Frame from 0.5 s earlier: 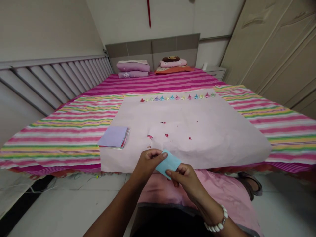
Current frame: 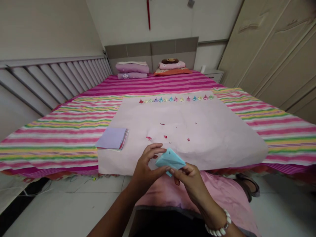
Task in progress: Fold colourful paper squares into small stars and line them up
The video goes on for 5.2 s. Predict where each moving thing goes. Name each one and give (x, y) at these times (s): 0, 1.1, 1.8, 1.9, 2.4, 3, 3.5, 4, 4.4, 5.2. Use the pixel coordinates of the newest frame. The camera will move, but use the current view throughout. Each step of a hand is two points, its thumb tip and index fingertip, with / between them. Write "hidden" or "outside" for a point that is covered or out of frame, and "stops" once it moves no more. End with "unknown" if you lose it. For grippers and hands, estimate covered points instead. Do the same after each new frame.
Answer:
light blue folded origami paper: (170, 160) (171, 166) (171, 159) (172, 158) (173, 158) (177, 172) (171, 164) (171, 167) (171, 172) (170, 165)
left hand: (168, 167)/(165, 150) (166, 170)/(173, 172) (169, 164)/(161, 146) (171, 163)/(168, 152) (173, 164)/(174, 162) (170, 172)/(172, 172) (161, 157)/(167, 152) (170, 168)/(173, 168) (167, 168)/(173, 164) (174, 170)/(170, 159)
right hand: (169, 169)/(174, 176) (169, 172)/(170, 174) (168, 167)/(171, 172) (169, 166)/(172, 171) (174, 163)/(176, 168) (179, 174)/(177, 164) (176, 165)/(179, 166) (175, 167)/(178, 167) (176, 168)/(175, 166) (176, 162)/(176, 167)

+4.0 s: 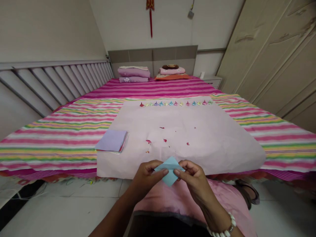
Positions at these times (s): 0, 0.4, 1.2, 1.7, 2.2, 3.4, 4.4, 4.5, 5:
light blue folded origami paper: (170, 170) (170, 176) (169, 169) (169, 164) (174, 176) (169, 154) (171, 152) stops
left hand: (170, 172)/(173, 171) (167, 172)/(173, 168) (173, 174)/(170, 162) (172, 170)/(170, 171) (171, 176)/(165, 183) (170, 157)/(174, 159) (169, 151)/(171, 142) (168, 152)/(171, 142) (169, 152)/(168, 143)
right hand: (175, 170)/(177, 171) (175, 172)/(175, 170) (175, 166)/(176, 171) (175, 164)/(175, 169) (176, 163)/(175, 171) (171, 157)/(165, 156) (175, 150)/(169, 145) (175, 150)/(170, 144) (176, 150)/(170, 141)

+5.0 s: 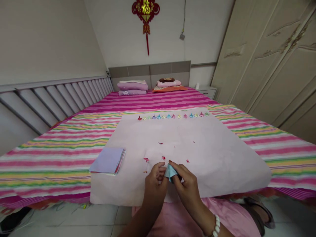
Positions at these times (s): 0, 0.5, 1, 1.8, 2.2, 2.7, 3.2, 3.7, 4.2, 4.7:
light blue folded origami paper: (170, 172) (170, 172) (171, 171) (161, 171) (163, 175) (164, 173) (168, 177) (169, 180) (173, 180) (170, 174)
left hand: (167, 175)/(166, 163) (167, 174)/(167, 163) (168, 174)/(170, 163) (165, 170)/(166, 162) (166, 175)/(168, 169) (165, 174)/(168, 171) (165, 177)/(170, 170) (172, 187)/(171, 169) (169, 172)/(169, 170) (164, 169)/(160, 164)
right hand: (174, 172)/(167, 162) (177, 176)/(171, 169) (178, 172)/(172, 164) (174, 170)/(173, 166) (172, 169)/(171, 171) (175, 173)/(177, 160) (174, 176)/(166, 170) (176, 177)/(169, 175) (174, 175)/(171, 168) (170, 176)/(172, 172)

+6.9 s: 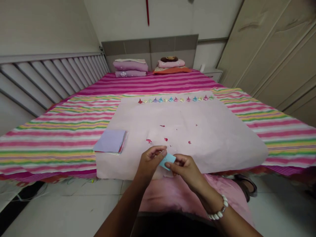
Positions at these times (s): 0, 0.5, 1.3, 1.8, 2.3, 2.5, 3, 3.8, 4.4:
left hand: (166, 153)/(164, 150) (165, 159)/(162, 154) (162, 159)/(166, 159) (165, 159)/(165, 156) (166, 162)/(166, 154) (165, 159)/(167, 156) (167, 155)/(165, 155) (167, 156)/(166, 156) (167, 157)/(162, 158)
right hand: (165, 163)/(171, 167) (166, 160)/(166, 149) (173, 161)/(169, 158) (170, 159)/(170, 151) (170, 161)/(167, 154) (170, 158)/(167, 157) (169, 156)/(171, 158) (172, 150)/(172, 159) (172, 154)/(173, 160)

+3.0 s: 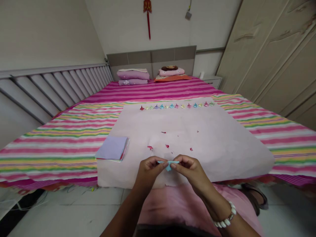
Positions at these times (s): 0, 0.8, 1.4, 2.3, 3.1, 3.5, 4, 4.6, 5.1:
light blue folded origami paper: (168, 164) (171, 165) (172, 167) (171, 159) (171, 161) (169, 159) (169, 161) (173, 159) (170, 162)
left hand: (168, 163)/(167, 162) (169, 164)/(168, 163) (169, 165)/(164, 166) (171, 160)/(168, 154) (169, 163)/(166, 155) (168, 158)/(168, 157) (169, 163)/(169, 168) (172, 163)/(172, 159) (170, 164)/(166, 161)
right hand: (171, 164)/(173, 166) (173, 158)/(174, 167) (174, 162)/(175, 168) (171, 160)/(168, 157) (170, 163)/(171, 151) (170, 161)/(170, 158) (171, 161)/(172, 165) (176, 156)/(175, 158) (174, 162)/(174, 156)

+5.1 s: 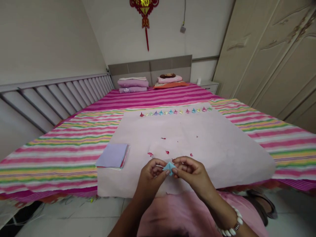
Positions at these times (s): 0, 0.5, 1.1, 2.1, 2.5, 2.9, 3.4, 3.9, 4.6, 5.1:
light blue folded origami paper: (170, 168) (169, 172) (170, 174) (168, 172) (168, 165) (173, 176) (170, 173) (170, 177) (171, 173) (171, 169)
left hand: (170, 170)/(166, 167) (171, 175)/(168, 171) (169, 175)/(169, 171) (168, 173)/(164, 166) (169, 169)/(168, 170) (170, 176)/(173, 176) (168, 173)/(168, 172) (167, 174)/(169, 175) (171, 175)/(170, 176) (169, 170)/(169, 164)
right hand: (173, 168)/(173, 162) (171, 174)/(174, 170) (172, 173)/(172, 171) (170, 175)/(171, 164) (174, 169)/(173, 156) (172, 178)/(170, 175) (169, 176)/(170, 173) (173, 176)/(172, 174) (171, 176)/(173, 175) (174, 166)/(173, 165)

